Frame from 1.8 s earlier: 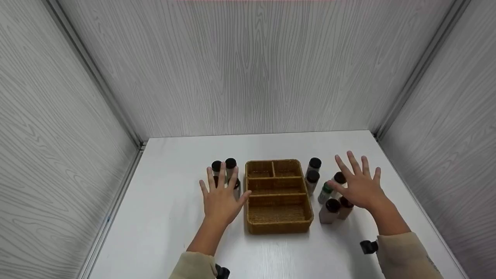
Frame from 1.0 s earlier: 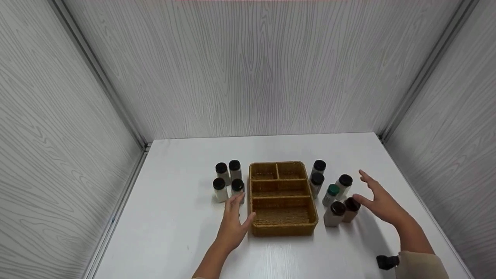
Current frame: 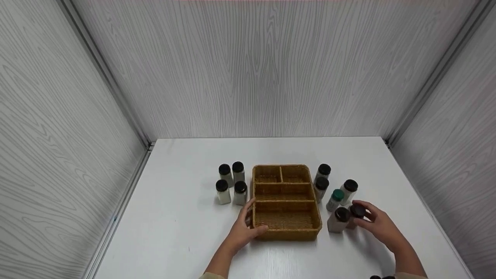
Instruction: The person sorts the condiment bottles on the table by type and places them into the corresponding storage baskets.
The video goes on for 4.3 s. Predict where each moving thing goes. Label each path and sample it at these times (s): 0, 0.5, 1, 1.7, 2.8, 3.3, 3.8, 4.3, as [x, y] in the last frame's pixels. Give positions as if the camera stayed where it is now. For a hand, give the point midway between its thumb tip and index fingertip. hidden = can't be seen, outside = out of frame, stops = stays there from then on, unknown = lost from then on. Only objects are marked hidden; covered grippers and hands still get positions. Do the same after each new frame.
brown spice jar with dark lid: [355, 215] [355, 215] [356, 214] [362, 212] [365, 200] [361, 194] [349, 193] [339, 194]
right hand: [349, 206] [348, 206] [348, 205] [359, 201] [363, 188] [358, 184] [346, 183] [335, 185]

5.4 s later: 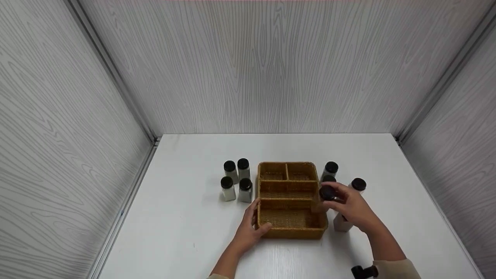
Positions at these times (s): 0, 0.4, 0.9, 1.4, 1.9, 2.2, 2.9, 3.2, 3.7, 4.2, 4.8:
brown spice jar with dark lid: [323, 199] [319, 200] [318, 202] [316, 204] [315, 208] stops
right hand: [319, 189] [314, 192] [313, 193] [312, 195] [310, 199] [310, 200] [309, 200] [309, 199] [309, 198] [309, 198] [324, 194]

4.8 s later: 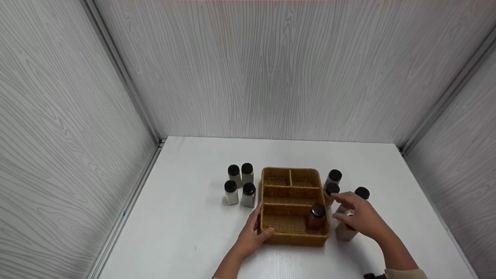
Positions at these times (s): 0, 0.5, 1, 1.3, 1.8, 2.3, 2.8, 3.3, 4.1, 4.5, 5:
pale spice jar with dark lid: [346, 230] [346, 230] [346, 230] [346, 230] [349, 228] [349, 227] [347, 227] [348, 225] [354, 217] [355, 215] [356, 212]
right hand: [327, 202] [337, 206] [340, 212] [339, 216] [341, 219] [341, 221] [340, 221] [341, 217] [345, 207] [346, 204] [347, 201]

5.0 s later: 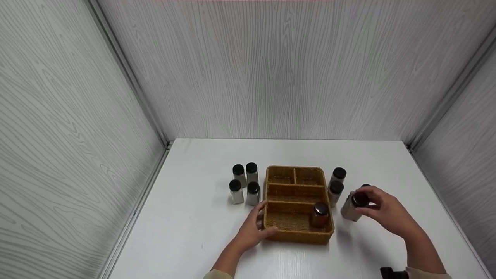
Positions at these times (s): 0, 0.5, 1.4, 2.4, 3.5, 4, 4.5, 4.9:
pale spice jar with dark lid: [355, 206] [351, 198] [344, 188] [330, 184] [321, 190] [320, 193] stops
right hand: [350, 198] [346, 190] [340, 181] [324, 176] [315, 183] [313, 186] stops

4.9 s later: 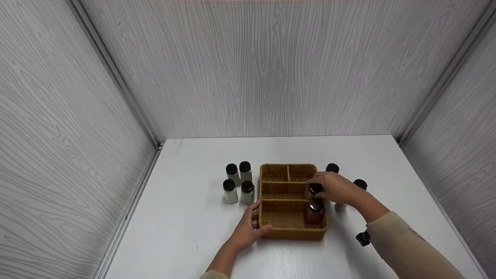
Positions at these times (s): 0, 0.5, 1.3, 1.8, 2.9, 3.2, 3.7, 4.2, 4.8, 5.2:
right hand: [308, 186] [307, 189] [307, 187] [313, 182] [329, 176] [328, 178] [325, 179] [326, 179] [325, 180] [326, 175]

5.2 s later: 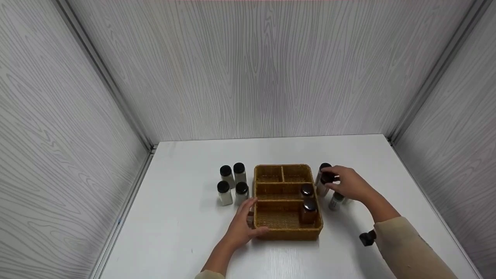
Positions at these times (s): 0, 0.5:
slim spice bottle with black cap: [324, 184] [322, 173]
right hand: [319, 175] [318, 163]

